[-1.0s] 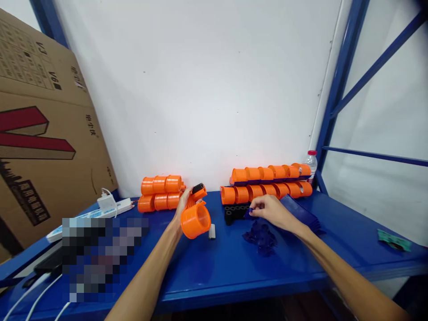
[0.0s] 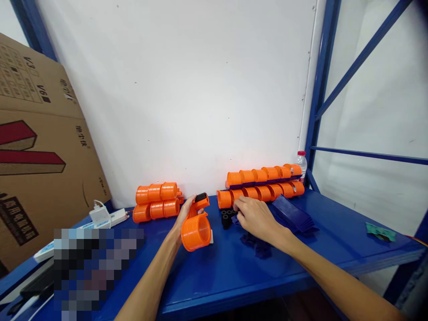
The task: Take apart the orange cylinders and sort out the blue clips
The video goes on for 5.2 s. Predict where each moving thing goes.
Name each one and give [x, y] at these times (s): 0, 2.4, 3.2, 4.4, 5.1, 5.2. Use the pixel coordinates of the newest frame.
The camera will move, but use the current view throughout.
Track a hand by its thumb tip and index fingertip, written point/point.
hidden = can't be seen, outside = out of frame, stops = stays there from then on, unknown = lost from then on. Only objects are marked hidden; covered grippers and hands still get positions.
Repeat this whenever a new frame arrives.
orange plastic cylinder: [196, 231] [190, 219] [191, 221] [193, 246] [184, 218] [187, 219]
small black tube: [201, 197] [231, 197] [227, 216] hidden hidden hidden
left hand: [198, 193]/[199, 204] [180, 193]/[186, 194] [185, 190]/[187, 194] [216, 203]/[215, 218] [177, 193]/[179, 197] [179, 193]/[181, 197]
right hand: [243, 212]/[237, 213] [234, 194]/[234, 192] [235, 222]/[236, 220] [217, 212]/[226, 216] [211, 225]/[221, 223] [206, 243]/[213, 234]

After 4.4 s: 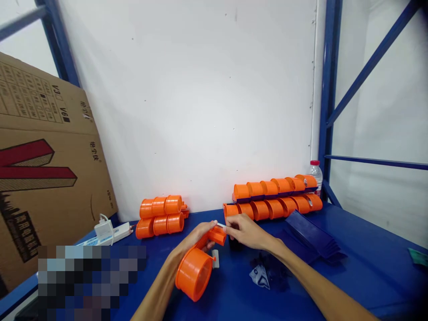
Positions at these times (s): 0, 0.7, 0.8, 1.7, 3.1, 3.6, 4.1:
orange plastic cylinder: [195, 271] [189, 235] [191, 237] [181, 223] stops
orange plastic cylinder: [241, 192] [241, 192] [241, 192] [215, 205] [241, 191] [200, 239] [209, 244]
blue clip: hidden hidden hidden hidden hidden [196, 208] [206, 206]
left hand: [221, 220]/[220, 238] [180, 207]/[183, 212] [182, 207]/[185, 211] [203, 222]/[197, 233] [206, 235]/[206, 241] [191, 207]/[199, 211] [203, 208]/[205, 211]
right hand: [223, 230]/[233, 236] [216, 246]/[228, 244] [211, 267]/[219, 256] [210, 219]/[207, 200] [245, 202]/[235, 187] [204, 235]/[194, 219] [215, 219]/[219, 228]

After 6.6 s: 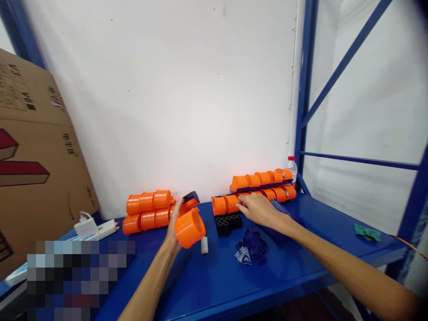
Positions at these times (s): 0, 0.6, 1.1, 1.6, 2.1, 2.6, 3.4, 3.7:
orange plastic cylinder: [190, 227] [195, 243] [186, 240] [188, 240] [193, 246] [191, 233] stops
blue clip: [192, 195] [229, 207] [263, 219] hidden hidden hidden hidden hidden
small black tube: hidden [200, 204] [188, 202] [191, 203] [198, 207] [238, 220] hidden hidden
left hand: [182, 200]/[190, 206] [195, 201]/[195, 213] [186, 200]/[188, 207] [190, 200]/[190, 211] [195, 201]/[196, 215] [183, 200]/[186, 208] stops
right hand: [238, 204]/[241, 208] [205, 206]/[208, 205] [263, 218]/[267, 222] [263, 234]/[260, 230] [200, 212]/[198, 205] [241, 222]/[239, 220] [234, 231]/[232, 224] [238, 223]/[235, 218]

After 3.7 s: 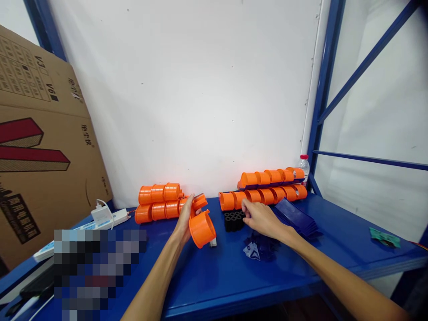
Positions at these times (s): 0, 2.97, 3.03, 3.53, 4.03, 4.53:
orange plastic cylinder: [202, 228] [191, 218] [191, 217] [193, 221] [195, 226] [197, 206]
orange plastic cylinder: [227, 202] [227, 202] [227, 202] [227, 202] [227, 202] [206, 202]
left hand: [194, 195]/[198, 203] [177, 194]/[180, 196] [177, 194]/[180, 197] unknown
right hand: [247, 219]/[244, 214] [212, 251]/[213, 239] [213, 252]/[213, 240] [215, 249]/[212, 239] [206, 236]/[188, 219] [211, 205]/[204, 198]

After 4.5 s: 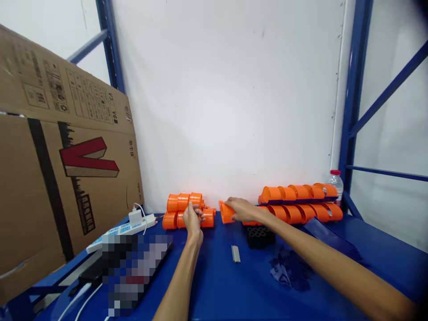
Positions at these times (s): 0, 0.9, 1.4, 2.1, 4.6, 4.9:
orange plastic cylinder: [227, 212] [248, 213] [248, 213] [234, 200] [226, 230] [235, 240]
blue clip: hidden hidden hidden [226, 190] [225, 199] [231, 205]
left hand: [192, 199]/[198, 206] [202, 200]/[205, 205] [205, 201]/[206, 205] [212, 199]/[214, 204] [219, 202]/[227, 205] [228, 204]/[229, 212]
right hand: [234, 216]/[226, 208] [252, 197]/[246, 187] [253, 213]/[244, 199] [241, 213]/[229, 196] [286, 215]/[289, 216] [235, 212]/[239, 209]

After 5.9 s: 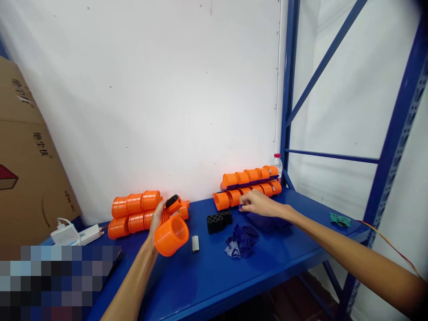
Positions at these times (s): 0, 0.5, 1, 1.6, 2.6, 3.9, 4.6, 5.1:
orange plastic cylinder: [171, 235] [176, 238] [178, 239] [184, 247] [182, 234] [175, 254] [160, 225] hidden
blue clip: [241, 208] [242, 222] hidden hidden hidden hidden hidden hidden
small black tube: [172, 201] [178, 203] [179, 202] [188, 207] [228, 219] hidden hidden hidden
left hand: [169, 199]/[175, 201] [176, 200]/[179, 206] [179, 201]/[181, 208] [186, 202]/[189, 215] [172, 200]/[176, 213] [189, 204]/[187, 219] [145, 200]/[151, 205] unknown
right hand: [241, 207]/[246, 211] [248, 219]/[246, 224] [254, 224]/[245, 226] [193, 210]/[191, 204] [230, 223]/[228, 218] [193, 209]/[202, 213] [204, 225]/[216, 229] [194, 230]/[196, 226]

